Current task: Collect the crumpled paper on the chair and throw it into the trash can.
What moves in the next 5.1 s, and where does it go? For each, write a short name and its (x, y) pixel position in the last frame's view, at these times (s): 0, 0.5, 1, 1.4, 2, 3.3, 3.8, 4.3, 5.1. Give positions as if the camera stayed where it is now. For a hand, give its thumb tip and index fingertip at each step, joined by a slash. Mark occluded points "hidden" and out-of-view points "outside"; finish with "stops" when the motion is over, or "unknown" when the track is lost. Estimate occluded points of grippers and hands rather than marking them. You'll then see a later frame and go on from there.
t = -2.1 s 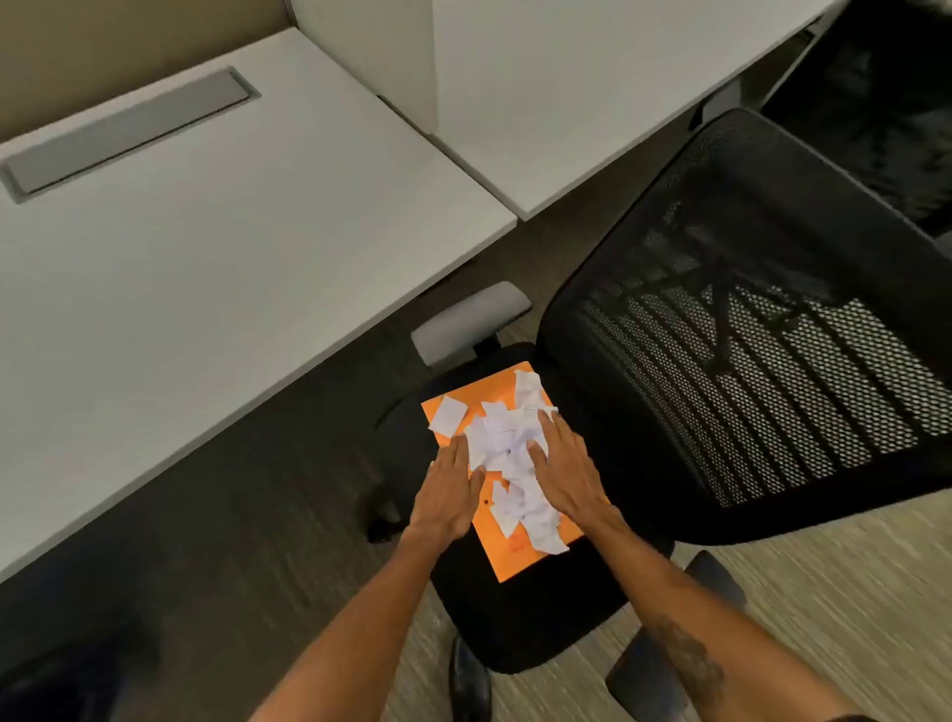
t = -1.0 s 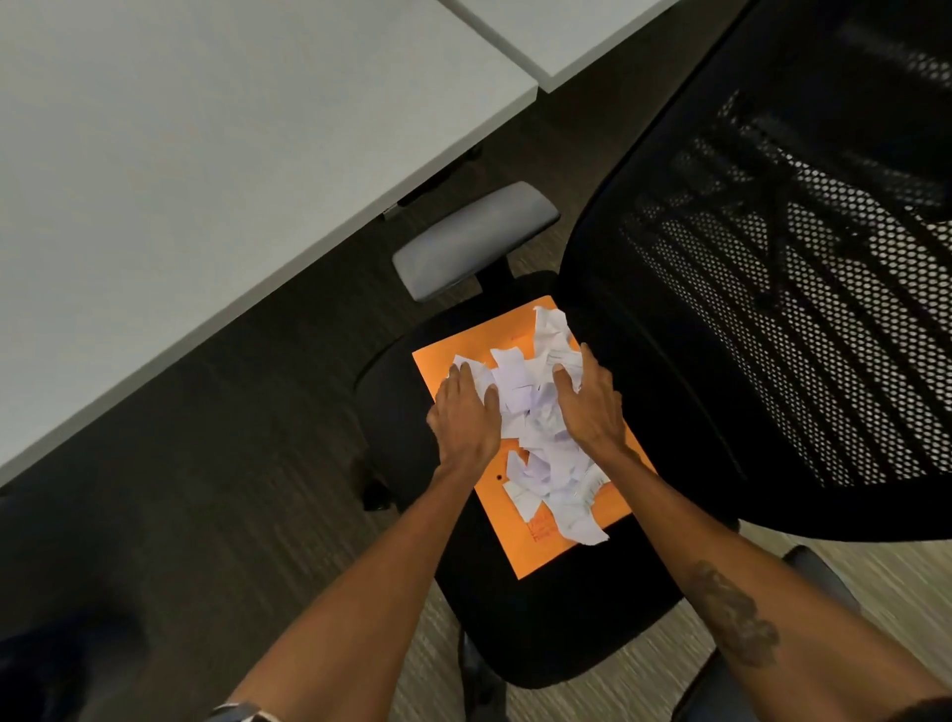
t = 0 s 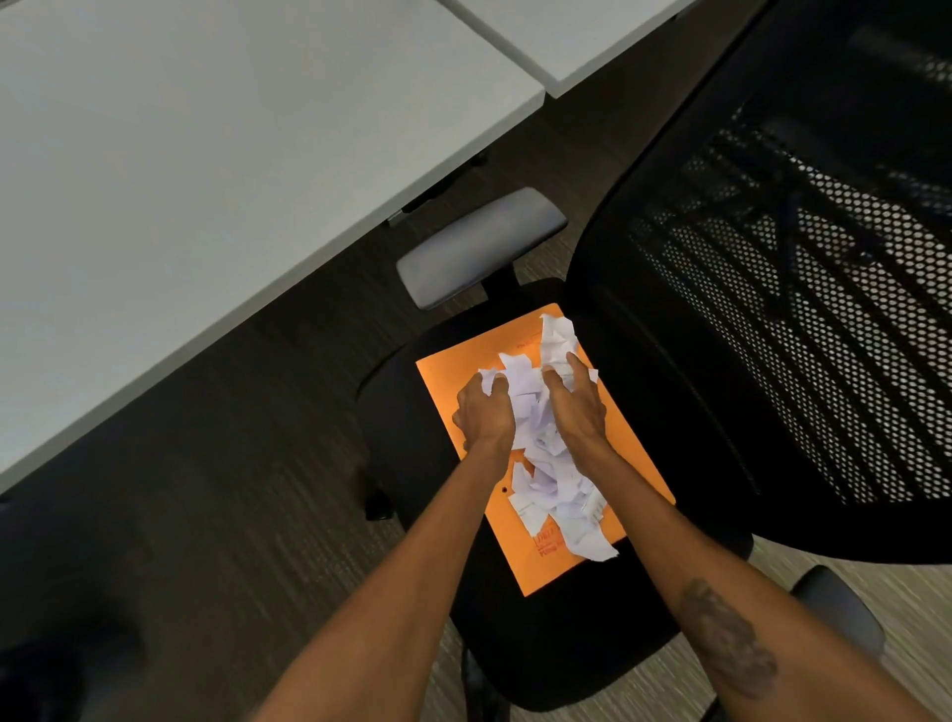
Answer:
large bunch of white paper scraps: (528, 402) (525, 397) (524, 385) (509, 377) (356, 429) outside outside outside outside
left hand: (497, 374)/(478, 370) (501, 379)/(504, 387) (513, 381)/(534, 389) (507, 389)/(531, 398) (373, 434)/(399, 435) outside outside outside outside
right hand: (547, 367)/(566, 353) (536, 367)/(537, 359) (509, 430)/(521, 399) (522, 438)/(527, 409) (351, 407)/(376, 389) outside outside outside outside

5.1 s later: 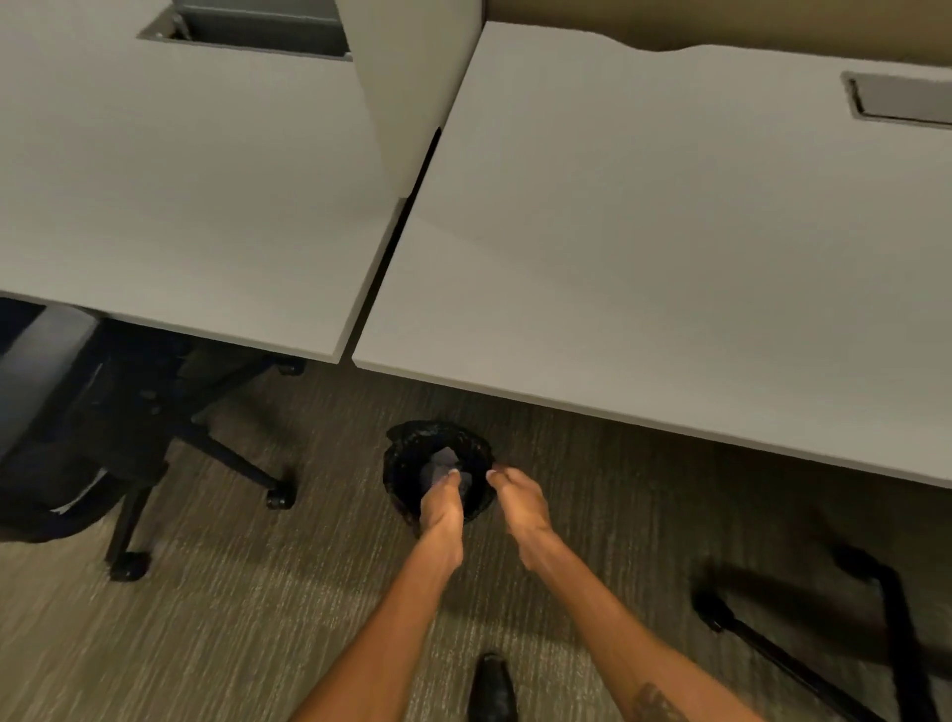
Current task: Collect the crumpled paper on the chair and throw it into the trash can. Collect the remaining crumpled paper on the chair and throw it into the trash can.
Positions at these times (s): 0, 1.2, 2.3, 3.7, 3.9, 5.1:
left hand: (459, 472)/(456, 485) outside outside outside outside outside
right hand: (490, 474)/(486, 469) outside outside outside outside outside

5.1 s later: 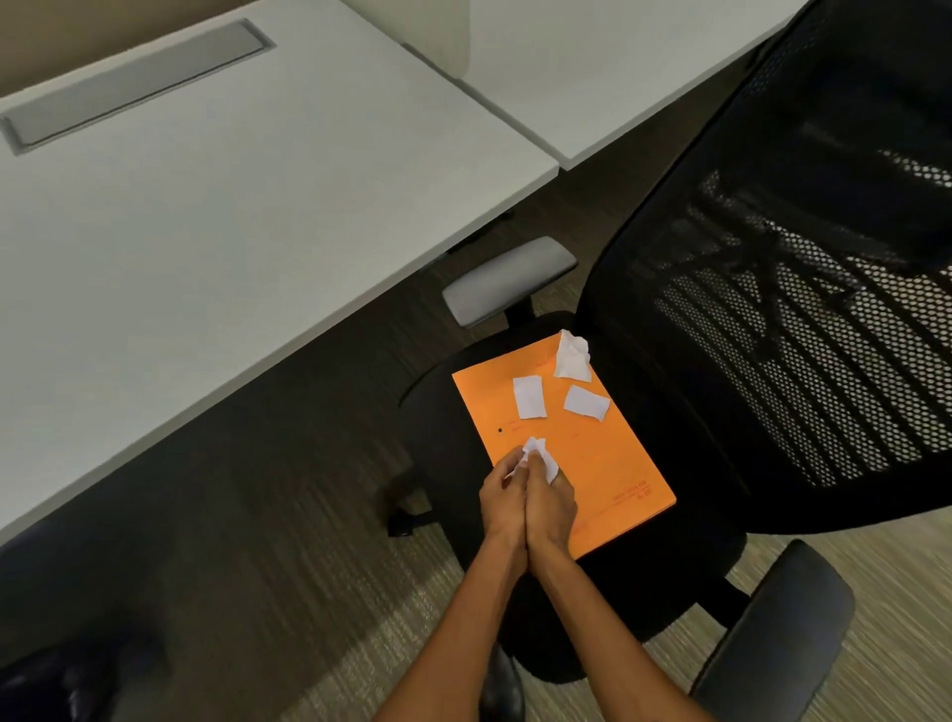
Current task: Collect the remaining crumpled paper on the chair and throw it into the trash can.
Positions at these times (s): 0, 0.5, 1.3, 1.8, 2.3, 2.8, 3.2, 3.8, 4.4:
bunch of crumpled white paper: (535, 460) (409, 459) (55, 633) outside outside (46, 704) (50, 712) stops
left hand: (528, 465)/(529, 453) (378, 477)/(378, 462) outside outside outside outside outside outside outside
right hand: (529, 451)/(519, 458) (377, 465)/(361, 487) outside outside outside outside outside outside outside

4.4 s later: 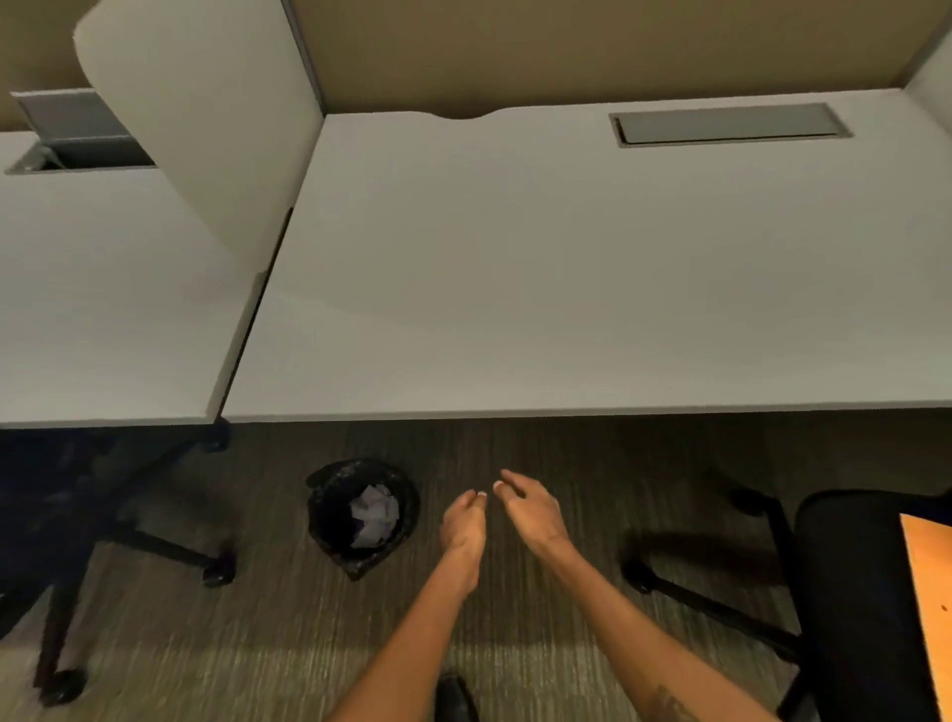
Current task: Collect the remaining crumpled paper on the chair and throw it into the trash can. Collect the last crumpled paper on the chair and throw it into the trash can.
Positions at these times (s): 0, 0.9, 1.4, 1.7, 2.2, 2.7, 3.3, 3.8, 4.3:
left hand: (483, 496)/(477, 489) (905, 543)/(858, 508) outside outside outside outside outside outside outside
right hand: (496, 484)/(499, 470) (928, 566)/(935, 535) outside outside outside outside outside outside outside

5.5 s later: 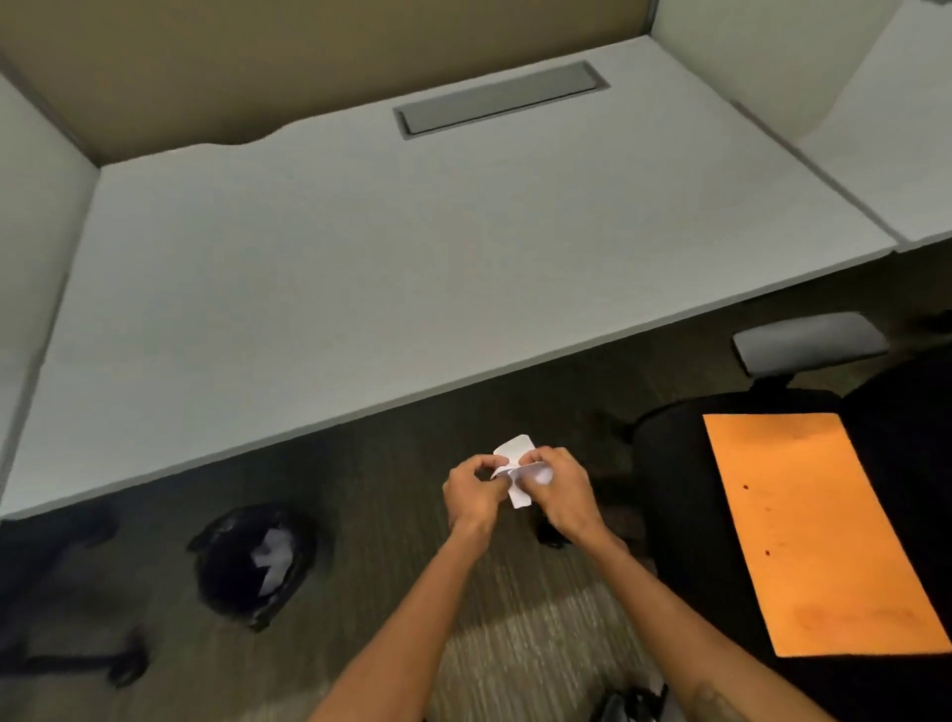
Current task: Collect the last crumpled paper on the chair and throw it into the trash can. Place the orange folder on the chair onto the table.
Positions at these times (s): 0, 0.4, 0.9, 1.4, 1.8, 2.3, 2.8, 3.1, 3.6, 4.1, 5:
small bunch of white paper scraps: (521, 470) (385, 497) (272, 548) (259, 554) (256, 549) (261, 562) stops
left hand: (509, 478)/(507, 461) (336, 522)/(332, 504) (185, 588)/(175, 573) (173, 571)/(167, 560) (163, 560)/(161, 560) (152, 566)/(160, 560) (181, 540)/(184, 536) (222, 529)/(203, 514) (349, 501)/(310, 461) (560, 485)/(527, 424) (852, 564)/(804, 496)
right hand: (518, 474)/(521, 469) (342, 514)/(346, 499) (198, 578)/(202, 554) (172, 566)/(187, 556) (170, 552)/(188, 533) (167, 543)/(189, 541) (194, 545)/(199, 525) (237, 530)/(243, 493) (355, 493)/(358, 438) (569, 475)/(576, 412) (887, 561)/(913, 507)

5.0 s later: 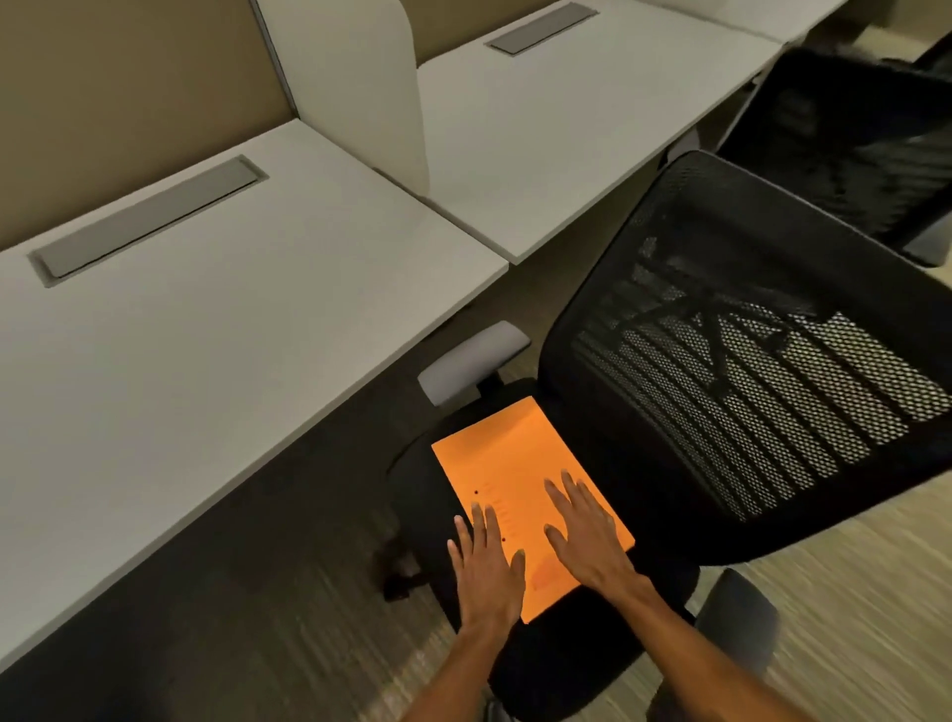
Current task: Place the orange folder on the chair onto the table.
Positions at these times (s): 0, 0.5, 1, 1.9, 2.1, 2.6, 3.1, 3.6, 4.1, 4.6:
orange folder: (530, 503) (530, 503) (530, 503) (526, 515) (524, 527) (480, 548) (384, 566) (218, 566) outside outside
left hand: (518, 543)/(482, 502) (533, 554)/(496, 519) (525, 551)/(489, 524) (489, 552)/(465, 534) (477, 565)/(475, 548) (407, 596)/(416, 579) (300, 652)/(293, 633) (94, 681)/(79, 672) outside outside
right hand: (546, 524)/(553, 473) (581, 523)/(590, 482) (585, 518)/(600, 483) (593, 509)/(596, 501) (597, 524)/(592, 515) (556, 546)/(547, 536) (464, 548)/(463, 536) (301, 528)/(314, 506) (89, 504)/(65, 510) outside

